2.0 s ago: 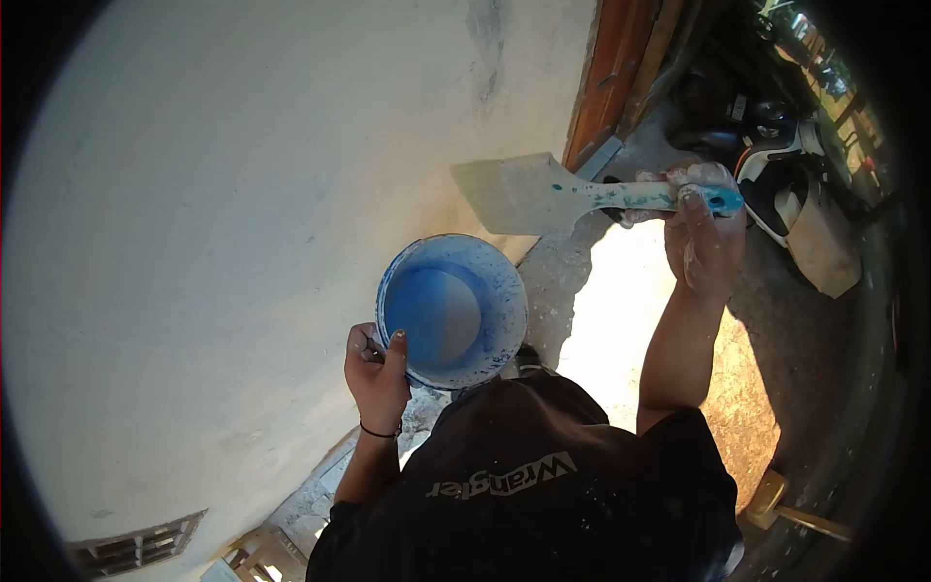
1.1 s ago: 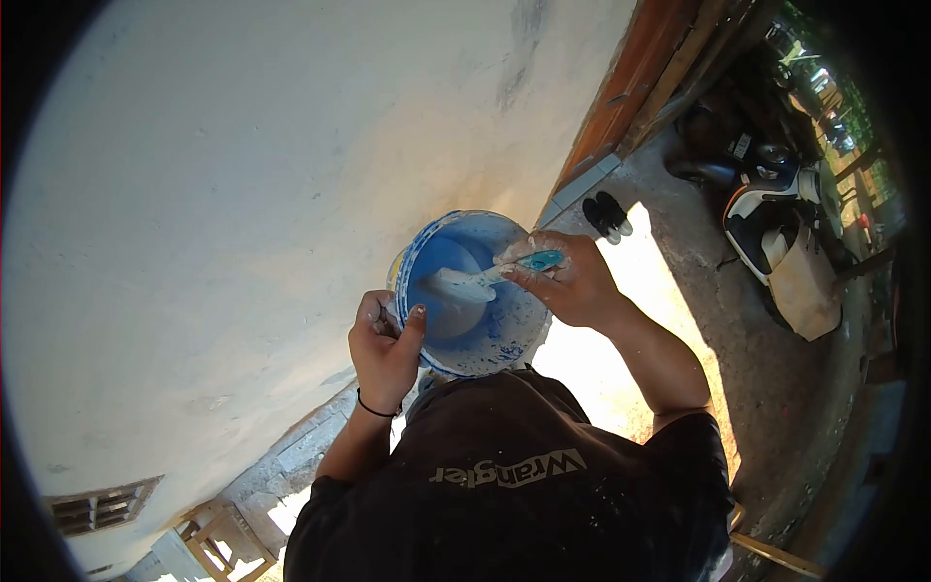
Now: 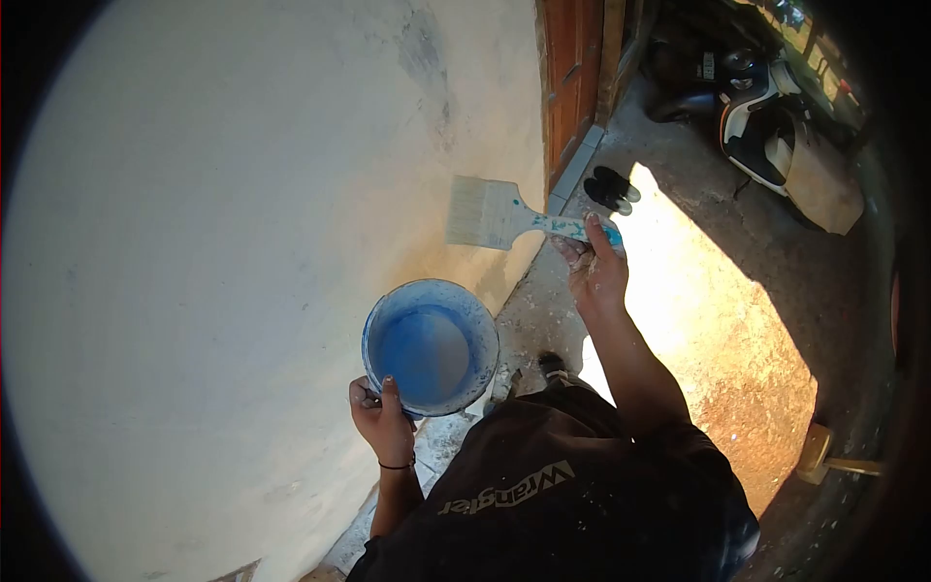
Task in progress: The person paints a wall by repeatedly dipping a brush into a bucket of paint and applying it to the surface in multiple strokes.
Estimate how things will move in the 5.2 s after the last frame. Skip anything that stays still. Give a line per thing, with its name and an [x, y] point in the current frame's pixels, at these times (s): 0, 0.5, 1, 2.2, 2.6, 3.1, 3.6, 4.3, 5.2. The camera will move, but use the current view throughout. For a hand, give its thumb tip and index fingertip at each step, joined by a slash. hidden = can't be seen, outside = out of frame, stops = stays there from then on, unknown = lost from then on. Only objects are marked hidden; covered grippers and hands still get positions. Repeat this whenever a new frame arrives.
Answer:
wide paintbrush with teal handle: [527, 220] [511, 182] [507, 124] [492, 175] [515, 134] [470, 346] [430, 331] [431, 344] [544, 158]
left hand: [387, 377]/[382, 386] [376, 381]/[372, 392] [384, 378]/[383, 384] [387, 387]/[385, 391] [392, 379]/[386, 383] [395, 367]/[382, 366] [397, 375]/[384, 373] [408, 369]/[398, 371] [401, 375]/[394, 387]
right hand: [590, 218]/[581, 217] [555, 193]/[550, 192] [563, 130]/[559, 133] [534, 173]/[539, 174] [611, 129]/[607, 125] [497, 366]/[476, 351] [440, 332]/[436, 317] [439, 351]/[436, 335] [584, 160]/[575, 163]

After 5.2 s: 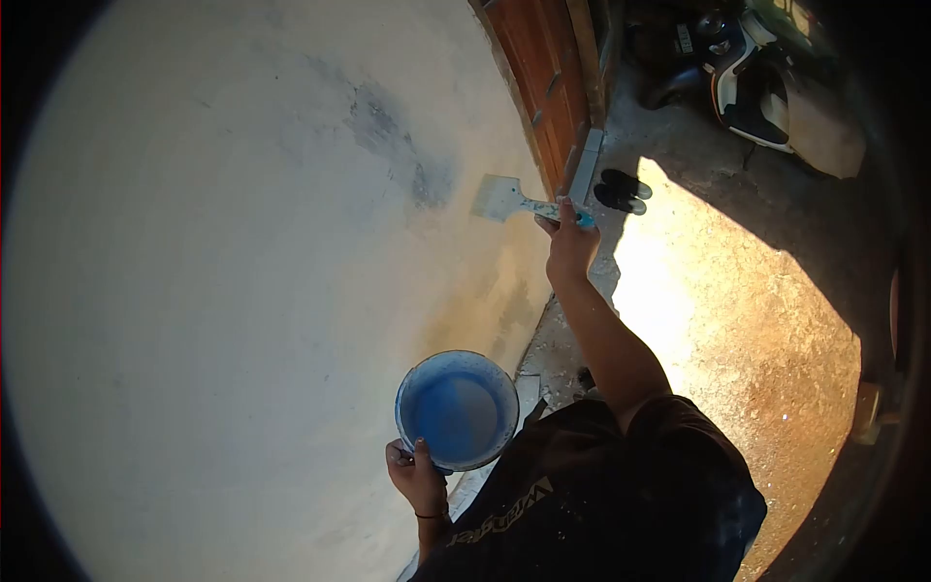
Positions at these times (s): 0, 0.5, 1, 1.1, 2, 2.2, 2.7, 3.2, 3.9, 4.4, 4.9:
blue paint bucket: [457, 410] [462, 407] [462, 408] [463, 407] [475, 403] [475, 398] [462, 408] [467, 403] [469, 402] [463, 402] [455, 396]
wide paintbrush with teal handle: [525, 205] [510, 161] [492, 170] [489, 156] [565, 252] [511, 398] [478, 413] [463, 370] [469, 401] [501, 318] [397, 172]
left hand: [419, 437]/[415, 448] [423, 437]/[420, 448] [425, 438]/[420, 447] [426, 438]/[421, 447] [431, 435]/[427, 437] [433, 432]/[421, 431] [435, 434]/[422, 432] [439, 430]/[428, 434] [444, 427]/[436, 432] [433, 435]/[428, 441] [435, 439]/[430, 444]
right hand: [565, 199]/[558, 203] [548, 151]/[545, 154] [524, 153]/[528, 157] [526, 138]/[527, 143] [646, 203]/[635, 193] [548, 400]/[538, 385] [492, 416]/[481, 401] [462, 359]/[469, 348] [479, 406]/[474, 394] [541, 289]/[538, 275] [444, 167]/[423, 147]

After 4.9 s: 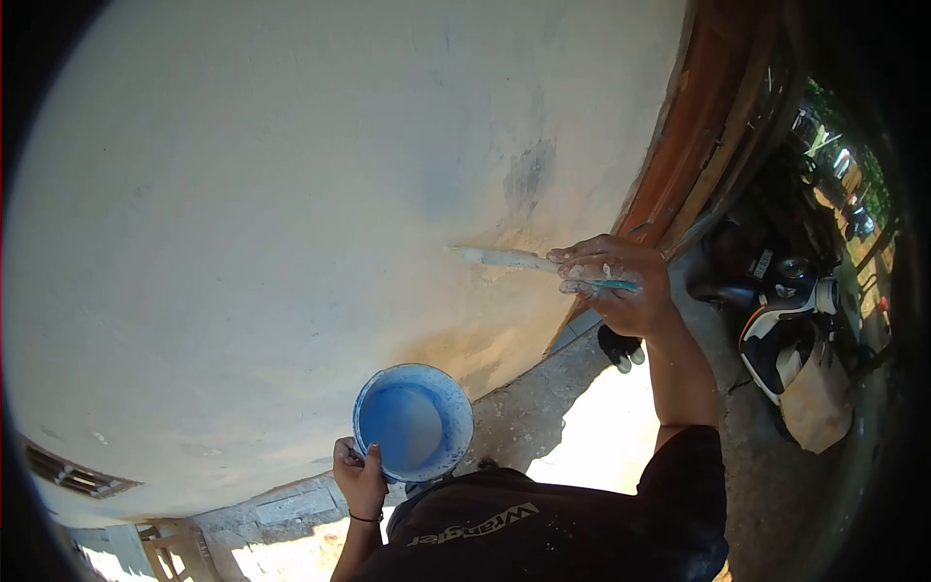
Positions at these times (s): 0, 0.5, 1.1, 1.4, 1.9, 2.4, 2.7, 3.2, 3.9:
blue paint bucket: [413, 423] [418, 427] [415, 480] [424, 508] [466, 495] [552, 394] [542, 400] [489, 414] [495, 402]
wide paintbrush with teal handle: [537, 263] [491, 231] [469, 271] [486, 272] [518, 366] [580, 385] [553, 394] [499, 413] [516, 380]
left hand: [374, 445]/[367, 446] [385, 452]/[374, 455] [384, 504]/[373, 504] [396, 533]/[385, 533] [442, 526]/[427, 528] [528, 430]/[513, 431] [524, 430]/[507, 433] [471, 442]/[456, 445] [471, 426]/[460, 431]
right hand: [567, 288]/[570, 266] [530, 278]/[536, 269] [498, 303]/[483, 293] [507, 316]/[505, 314] [546, 390]/[542, 382] [603, 387]/[587, 387] [573, 395]/[558, 391] [509, 406]/[503, 396] [533, 375]/[528, 362]

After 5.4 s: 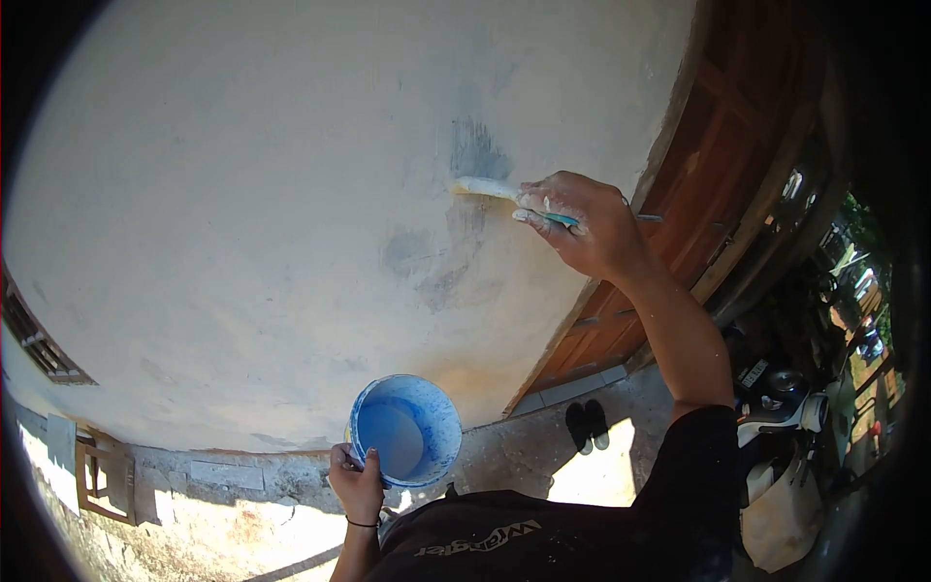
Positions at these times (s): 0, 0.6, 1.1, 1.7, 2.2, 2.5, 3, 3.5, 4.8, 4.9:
blue paint bucket: [406, 431] [397, 438] [398, 430] [390, 435] [396, 432] [393, 423] [370, 427] [367, 432] [376, 420] [384, 416]
wide paintbrush with teal handle: [514, 195] [477, 269] [423, 429] [404, 415] [403, 427] [408, 423] [464, 175] [443, 249] [417, 405] [410, 416]
left hand: [369, 450]/[361, 453] [363, 458]/[354, 461] [367, 451]/[352, 448] [363, 456]/[349, 453] [369, 451]/[358, 451] [363, 444]/[351, 445] [339, 452]/[329, 455] [335, 456]/[328, 459] [341, 441]/[327, 436] [348, 437]/[334, 431]
right hand: [529, 222]/[531, 201] [493, 323]/[491, 314] [446, 452]/[429, 437] [415, 420]/[413, 406] [414, 439]/[409, 427] [419, 420]/[418, 406] [485, 179]/[493, 161] [452, 307]/[447, 300] [453, 430]/[436, 412] [440, 441]/[422, 426]

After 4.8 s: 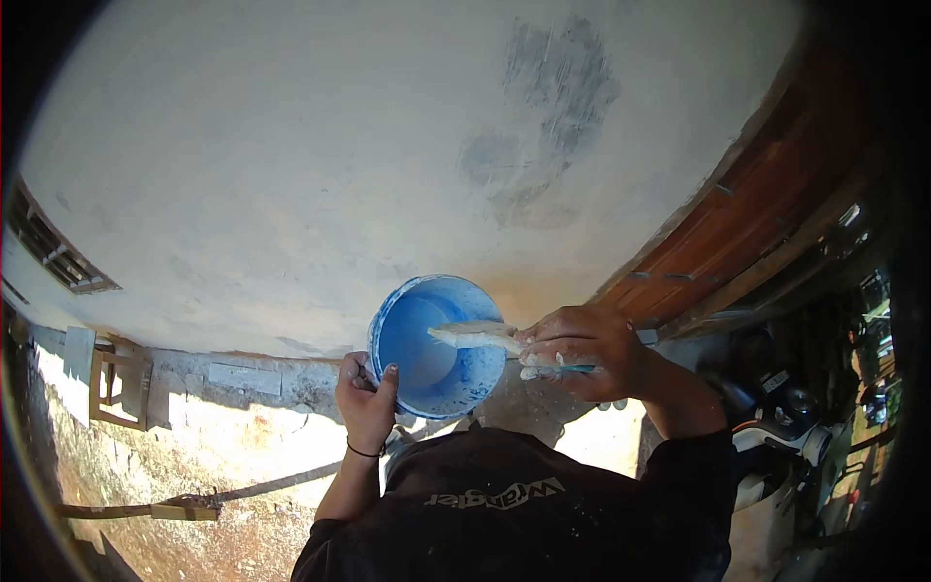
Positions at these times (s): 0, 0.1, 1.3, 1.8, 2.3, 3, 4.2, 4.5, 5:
blue paint bucket: [436, 346] [446, 343] [442, 349] [435, 345] [377, 327] [444, 336] [470, 352] [486, 341] [512, 347]
wide paintbrush with teal handle: [505, 339] [488, 350] [448, 347] [445, 331] [553, 144] outside [635, 149] [633, 310] [521, 364]
left hand: [392, 366]/[377, 359] [401, 363]/[385, 354] [409, 368]/[394, 364] [396, 365]/[383, 362] [334, 343]/[323, 342] [395, 356]/[386, 359] [422, 369]/[412, 371] [438, 355]/[423, 351] [463, 359]/[449, 350]
right hand: [540, 374]/[530, 351] [516, 383]/[500, 363] [457, 355]/[455, 335] [450, 354]/[449, 340] [589, 161]/[599, 154] outside [636, 212]/[648, 199] [654, 346]/[660, 318] [537, 384]/[520, 366]

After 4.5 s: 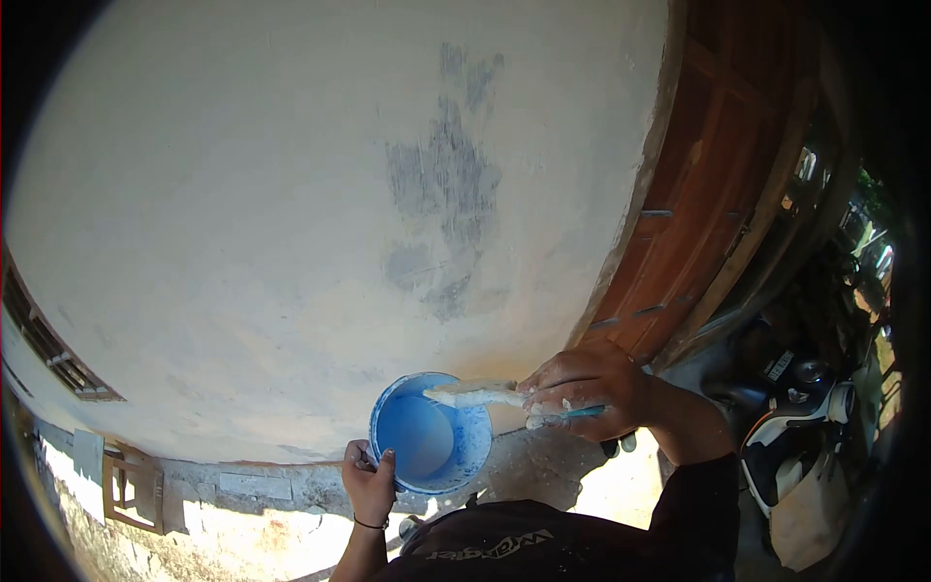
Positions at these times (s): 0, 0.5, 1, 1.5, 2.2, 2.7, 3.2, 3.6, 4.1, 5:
blue paint bucket: [431, 434] [449, 436] [448, 442] [476, 434] [499, 431] [483, 428] [478, 435] [456, 441] [448, 443] [463, 447]
wide paintbrush with teal handle: [508, 397] [458, 449] [453, 435] [479, 438] [508, 438] [546, 394] [569, 394] [538, 404] [552, 354] [578, 305]
left hand: [390, 452]/[377, 450] [408, 453]/[395, 447] [415, 460]/[400, 453] [445, 454]/[431, 449] [468, 449]/[456, 447] [454, 447]/[444, 447] [449, 447]/[442, 454] [426, 455]/[418, 459] [417, 457]/[407, 462] [430, 458]/[421, 463]
right hand: [543, 421]/[531, 400] [477, 464]/[457, 452] [468, 445]/[462, 431] [487, 434]/[485, 422] [521, 442]/[515, 429] [581, 384]/[579, 379] [602, 413]/[588, 408] [569, 429]/[553, 422] [577, 384]/[562, 376] [593, 335]/[583, 339]

